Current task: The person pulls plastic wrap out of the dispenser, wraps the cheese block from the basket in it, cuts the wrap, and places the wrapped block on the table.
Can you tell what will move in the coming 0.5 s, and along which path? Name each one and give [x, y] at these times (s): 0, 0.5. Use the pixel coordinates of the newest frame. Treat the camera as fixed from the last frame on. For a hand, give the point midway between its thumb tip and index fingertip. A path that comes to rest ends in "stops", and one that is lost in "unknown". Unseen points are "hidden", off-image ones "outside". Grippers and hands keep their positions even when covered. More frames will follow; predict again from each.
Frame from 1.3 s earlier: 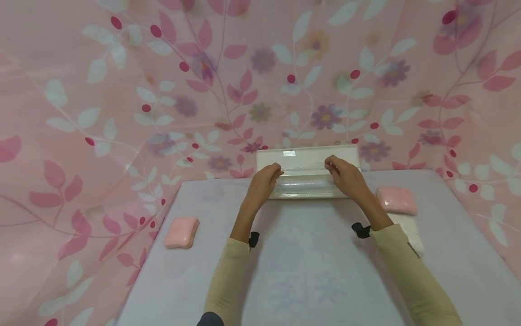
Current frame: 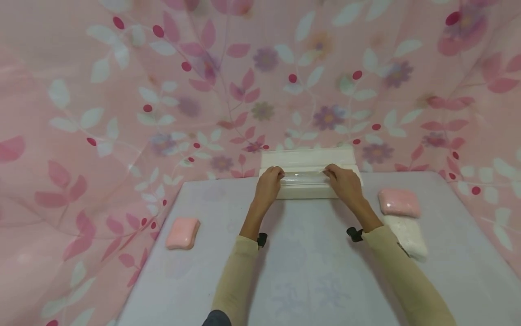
right hand: [323, 173] [334, 162]

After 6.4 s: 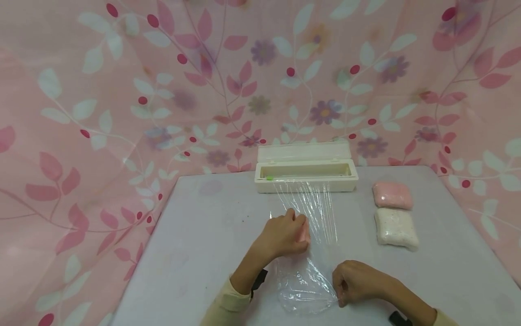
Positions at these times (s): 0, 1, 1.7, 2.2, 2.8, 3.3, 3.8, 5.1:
pink block: [296, 232] [307, 245] [306, 245] [306, 245] [306, 245] [306, 245] [304, 228] [302, 204]
sheet of clear plastic wrap: [305, 248] [305, 247] [304, 242] [304, 235] [304, 232] [303, 232] [302, 222] [299, 202]
left hand: [301, 234] [312, 254] [284, 297] [279, 255] [278, 241] [293, 260] [294, 232] [272, 185]
right hand: [341, 305] [341, 305] [340, 304] [333, 263] [325, 239] [315, 253] [312, 225] [306, 193]

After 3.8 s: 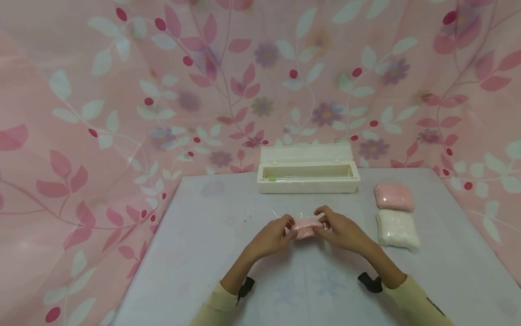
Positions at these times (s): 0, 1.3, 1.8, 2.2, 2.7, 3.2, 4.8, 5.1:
pink block: [305, 228] [303, 205] stops
sheet of clear plastic wrap: [304, 222] [300, 202] stops
left hand: [295, 232] [274, 185] [267, 181] [274, 180] [266, 180] [270, 182] [257, 175] [270, 180]
right hand: [313, 225] [308, 193] stops

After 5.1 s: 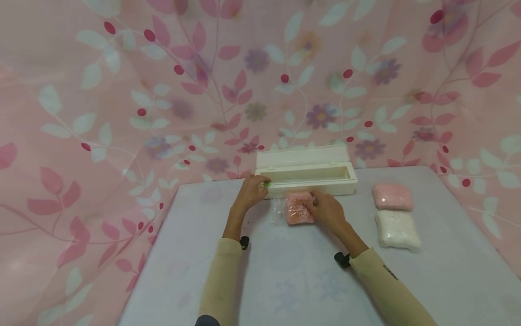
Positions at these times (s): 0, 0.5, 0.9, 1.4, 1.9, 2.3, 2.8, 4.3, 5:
sheet of clear plastic wrap: [297, 206] [299, 206] [299, 208] [298, 208] [295, 209] [284, 207] stops
green slide cutter: [265, 185] [264, 184] [261, 184] [258, 185] [258, 185] [258, 185] [260, 183] [263, 184] [278, 183]
right hand: [305, 200] [305, 201] [305, 201] [305, 201] [305, 199] [292, 185] [255, 184] [261, 185] [275, 185]

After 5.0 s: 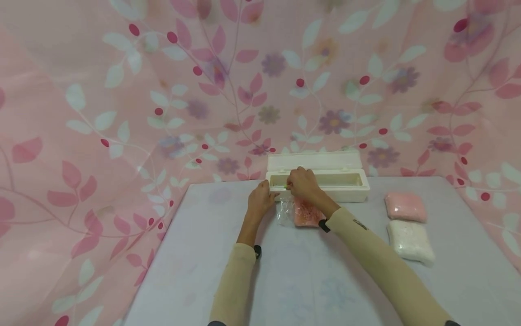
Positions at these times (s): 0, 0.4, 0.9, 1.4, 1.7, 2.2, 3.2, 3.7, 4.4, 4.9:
pink block: [309, 212] [309, 212] [309, 212] [309, 212] [309, 212] [309, 212] [308, 217] [309, 219] [310, 219] [317, 240]
sheet of clear plastic wrap: [303, 210] [303, 210] [303, 210] [303, 210] [309, 208] [310, 209] [312, 216] [308, 219] [304, 226] [307, 250]
green slide cutter: [288, 187] [307, 186] [362, 186] stops
left hand: [271, 191] [272, 190] [272, 190] [279, 189] [279, 191] [276, 193] [288, 212] [291, 221] [292, 209] [313, 219]
right hand: [285, 188] [305, 187] [361, 187] [335, 194] [331, 192] [331, 194] [329, 217] [324, 226] [328, 231] [319, 260]

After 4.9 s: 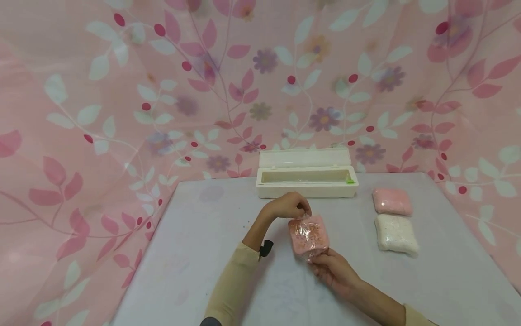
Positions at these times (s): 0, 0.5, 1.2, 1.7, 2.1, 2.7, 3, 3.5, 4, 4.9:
pink block: [309, 235] [305, 252] [306, 250] [305, 253] [305, 252] [306, 255] [307, 256] [306, 257] [306, 257] [303, 251]
sheet of clear plastic wrap: [309, 237] [305, 253] stops
left hand: [305, 215] [307, 234] [297, 267] [299, 286] [303, 280] [301, 264] [298, 260] [296, 259] [321, 269] [297, 259]
right hand: [312, 254] [306, 275] [312, 281] [311, 284] [310, 281] [310, 262] [311, 262] [313, 261] [329, 237] [334, 238]

